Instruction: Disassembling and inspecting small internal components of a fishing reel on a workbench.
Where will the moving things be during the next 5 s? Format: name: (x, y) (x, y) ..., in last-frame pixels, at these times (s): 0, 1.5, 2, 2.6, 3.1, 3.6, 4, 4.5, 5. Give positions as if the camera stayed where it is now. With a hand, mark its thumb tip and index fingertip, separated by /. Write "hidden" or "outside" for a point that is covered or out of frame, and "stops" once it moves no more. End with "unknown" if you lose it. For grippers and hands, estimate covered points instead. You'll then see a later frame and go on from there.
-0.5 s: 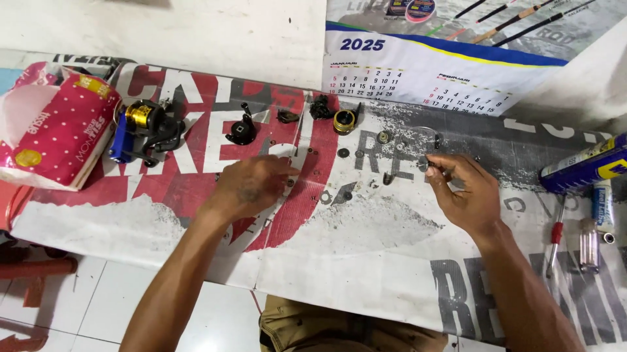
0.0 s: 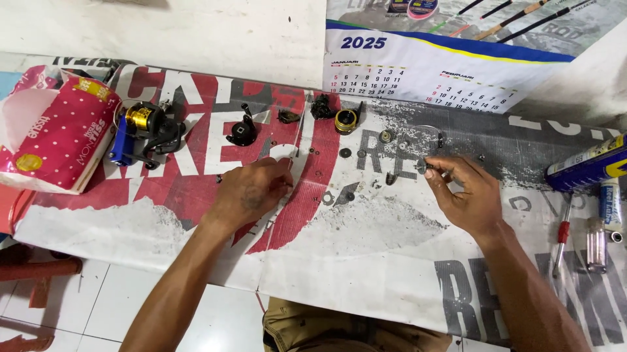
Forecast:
small silver ball bearing: hidden (264, 158) (384, 156) (418, 160) hidden hidden hidden hidden (416, 178)
left hand: (283, 188)/(289, 179) (263, 163)/(268, 151) (381, 162)/(385, 148) (419, 165)/(416, 154) (422, 170)/(425, 160) (410, 186)/(426, 163) (414, 179)/(417, 166) (413, 179)/(416, 171) (409, 176)/(418, 166)
right hand: (430, 168)/(428, 161) (428, 168)/(428, 160) (423, 173)/(422, 164) (430, 169)/(430, 159) (426, 172)/(428, 164) (429, 175)/(427, 168) (427, 181)/(424, 176) (425, 183)/(422, 178) (425, 179)/(415, 176)

